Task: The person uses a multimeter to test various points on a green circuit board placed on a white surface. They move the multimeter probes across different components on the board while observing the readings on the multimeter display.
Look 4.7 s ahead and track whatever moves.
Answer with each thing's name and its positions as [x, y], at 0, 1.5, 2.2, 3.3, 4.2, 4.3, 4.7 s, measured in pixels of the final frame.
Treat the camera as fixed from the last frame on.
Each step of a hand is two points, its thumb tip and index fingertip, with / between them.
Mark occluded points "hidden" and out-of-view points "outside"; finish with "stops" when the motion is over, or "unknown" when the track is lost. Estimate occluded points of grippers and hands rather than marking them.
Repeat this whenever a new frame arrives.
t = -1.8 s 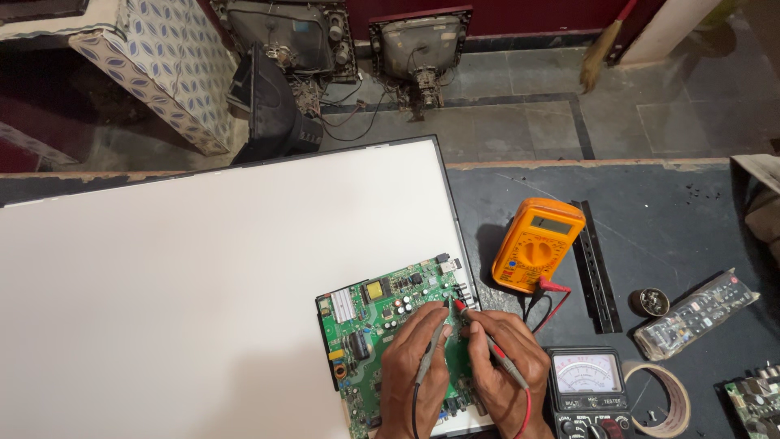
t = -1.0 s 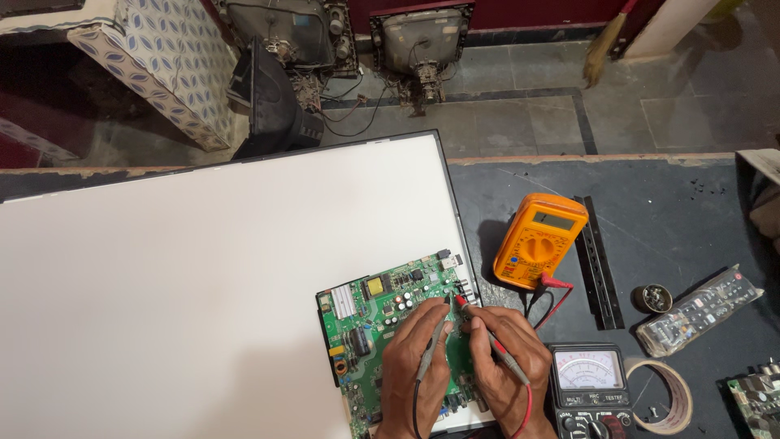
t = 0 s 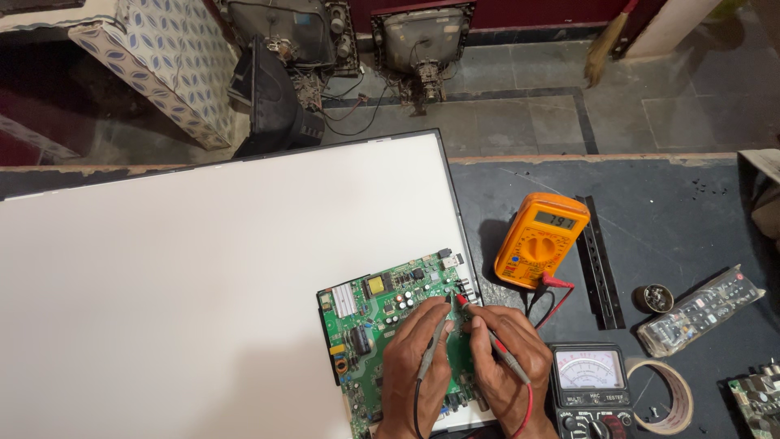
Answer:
grey test probe with black lead: [430, 348] [430, 350] [431, 346] [330, 431] [330, 430] [330, 431] [335, 416]
red-tipped test probe with red lead: [496, 344] [496, 343] [496, 340] [492, 421] outside outside outside
left hand: [446, 326]/[445, 309] [447, 326]/[445, 309] [447, 323]/[446, 304] [351, 407]/[342, 389] [354, 414]/[360, 396] [355, 415]/[362, 396] [358, 403]/[364, 388]
right hand: [477, 321]/[473, 307] [478, 320]/[471, 307] [478, 318]/[474, 306] [473, 392]/[472, 376] [455, 428]/[454, 414] [445, 432]/[448, 418] [444, 429]/[446, 414]

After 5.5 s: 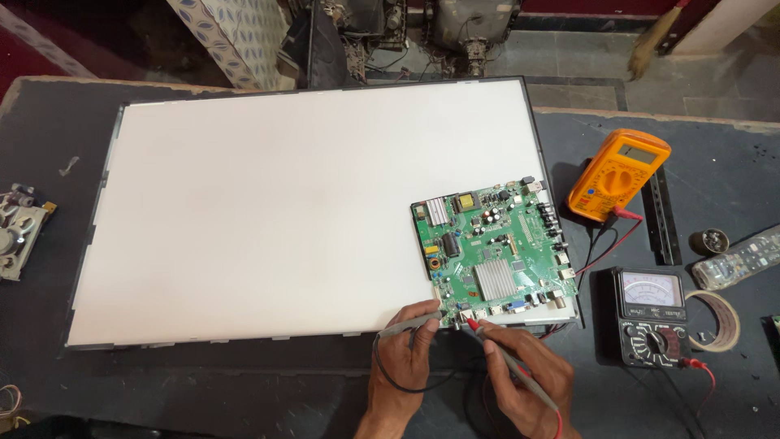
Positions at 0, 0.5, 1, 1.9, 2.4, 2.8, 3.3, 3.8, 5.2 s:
grey test probe with black lead: [409, 323] [412, 323] [412, 321] [402, 288] [404, 284] stops
red-tipped test probe with red lead: [512, 362] [513, 368] [514, 369] [504, 330] [490, 314] [491, 312] [490, 309] [496, 295] [496, 286]
left hand: [432, 315]/[434, 308] [437, 315]/[437, 308] [438, 314]/[438, 309] [422, 284]/[428, 285] stops
right hand: [490, 339]/[486, 329] [491, 343]/[487, 340] [492, 343]/[488, 340] [479, 313]/[476, 298] [470, 302]/[466, 290] [470, 301]/[466, 290] [468, 300]/[463, 289] [474, 287]/[469, 287] [474, 279]/[470, 280]

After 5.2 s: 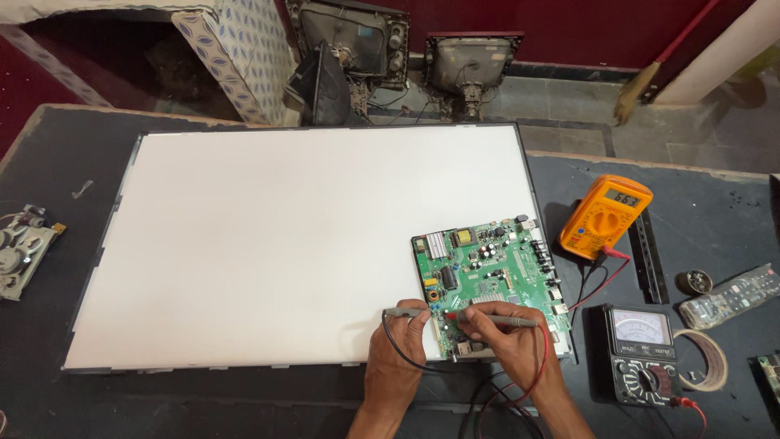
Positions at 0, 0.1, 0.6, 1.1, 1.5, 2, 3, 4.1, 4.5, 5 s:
red-tipped test probe with red lead: [492, 318] [492, 319] [493, 319] [497, 298] [480, 282] [478, 279] [467, 280] stops
right hand: [471, 311]/[467, 311] [470, 312]/[466, 312] [471, 313]/[467, 315] [474, 287]/[479, 306] [453, 276]/[459, 297] [448, 275]/[467, 303] [441, 277]/[459, 301] stops

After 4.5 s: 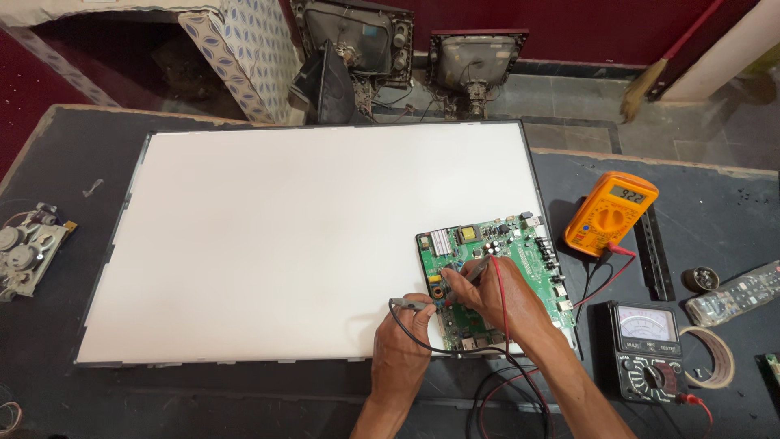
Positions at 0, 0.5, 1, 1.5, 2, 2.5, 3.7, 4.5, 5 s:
red-tipped test probe with red lead: [470, 277] [469, 276] [467, 272] [469, 270] [527, 290] [507, 332] [507, 330] [525, 337] [525, 344]
right hand: [445, 273]/[462, 298] [445, 272]/[463, 297] [441, 268]/[465, 299] [442, 266]/[454, 292] [511, 272]/[503, 276] [482, 314]/[483, 309] [483, 316]/[480, 312] [506, 316]/[499, 312] [502, 323]/[499, 324]

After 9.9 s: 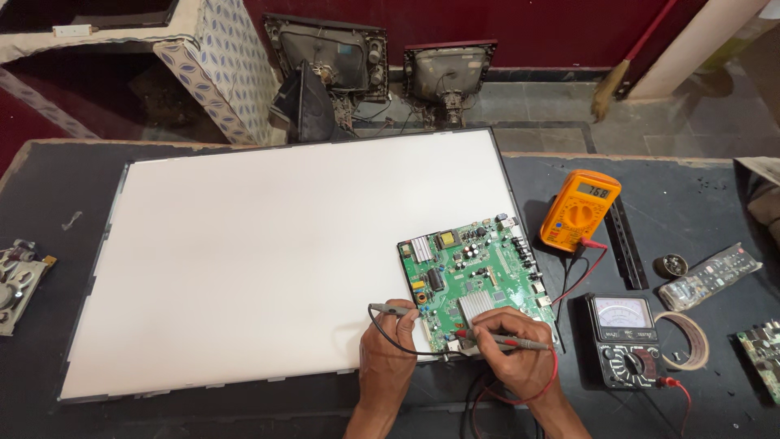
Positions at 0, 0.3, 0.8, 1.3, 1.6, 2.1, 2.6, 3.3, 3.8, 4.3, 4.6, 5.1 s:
grey test probe with black lead: [394, 310] [391, 310] [401, 310] [428, 298] [429, 297] stops
left hand: [409, 311]/[411, 311] [410, 309]/[412, 313] [424, 304]/[425, 299] [447, 298]/[449, 296] stops

